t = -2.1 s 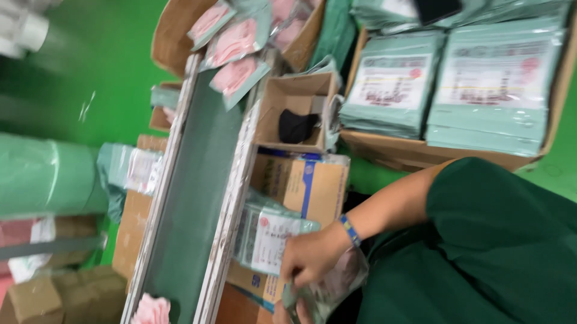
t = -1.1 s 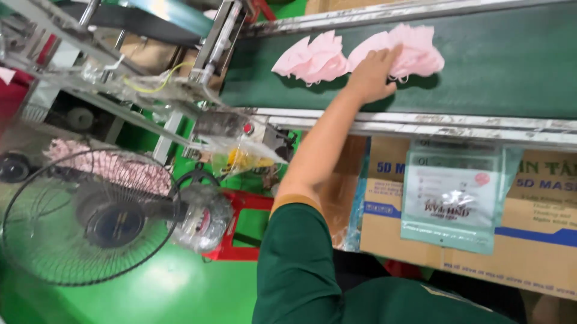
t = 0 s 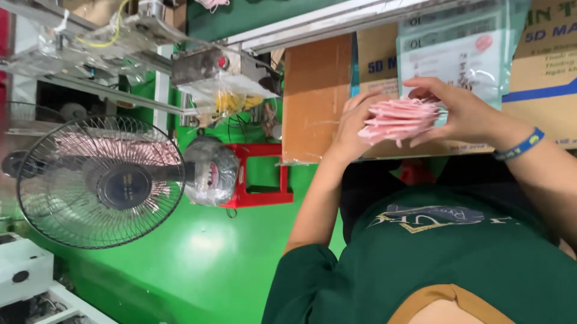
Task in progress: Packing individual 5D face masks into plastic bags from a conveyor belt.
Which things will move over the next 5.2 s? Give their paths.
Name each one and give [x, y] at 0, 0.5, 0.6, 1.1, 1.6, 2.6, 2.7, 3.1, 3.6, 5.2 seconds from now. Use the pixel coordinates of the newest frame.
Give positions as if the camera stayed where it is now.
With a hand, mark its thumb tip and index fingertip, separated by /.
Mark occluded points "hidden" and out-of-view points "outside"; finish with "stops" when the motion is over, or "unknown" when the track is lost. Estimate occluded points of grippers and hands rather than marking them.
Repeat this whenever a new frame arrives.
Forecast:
stack of pink masks: [400, 120] [404, 119] [406, 136] [417, 113] [462, 160] [467, 155] [460, 155] [412, 123] [444, 90] hidden
teal printed plastic bag: [451, 67] [451, 67] [451, 67] [451, 67] [470, 45] [484, 32] [470, 37] [466, 73] [430, 95] hidden
stack of pink masks: [214, 4] [214, 4] [214, 4] [214, 4] [214, 4] [214, 4] [214, 4] hidden hidden outside
left hand: [394, 128]/[391, 97] [390, 127]/[381, 95] [391, 126]/[386, 101] [397, 139]/[393, 98] [429, 159]/[445, 127] [427, 158]/[436, 141] [430, 148]/[439, 135] [398, 133]/[402, 118] [414, 125]/[428, 106] outside
right hand: [415, 141]/[409, 94] [417, 131]/[410, 112] [421, 130]/[413, 112] [427, 143]/[421, 109] [466, 104]/[468, 98] [459, 89]/[460, 71] [455, 80]/[454, 61] [466, 77]/[449, 76] [410, 148]/[400, 116] unknown

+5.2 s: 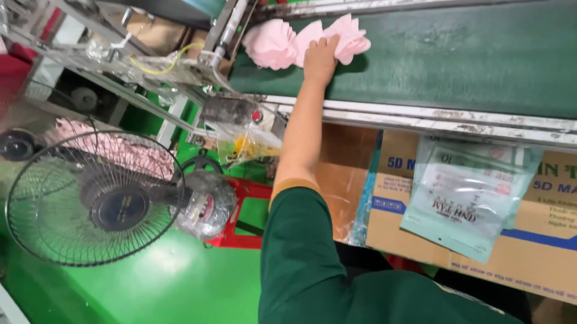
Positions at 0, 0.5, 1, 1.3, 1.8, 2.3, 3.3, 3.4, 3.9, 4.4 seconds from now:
stack of pink masks: [334, 40] [468, 157] [400, 247] [400, 255] [399, 249] [411, 250] [389, 252] [391, 246] [403, 277] [429, 313]
teal printed plastic bag: [460, 202] [460, 202] [460, 202] [460, 202] [460, 202] [460, 202] [460, 202] [460, 202] [460, 202] [444, 240]
left hand: [336, 60]/[338, 36] [450, 197]/[437, 142] [394, 246]/[396, 214] [393, 260]/[394, 220] [396, 265]/[392, 218] [397, 266]/[402, 252] [383, 252]/[381, 216] [384, 242]/[383, 212] [383, 263]/[386, 241] [407, 297]/[429, 282]

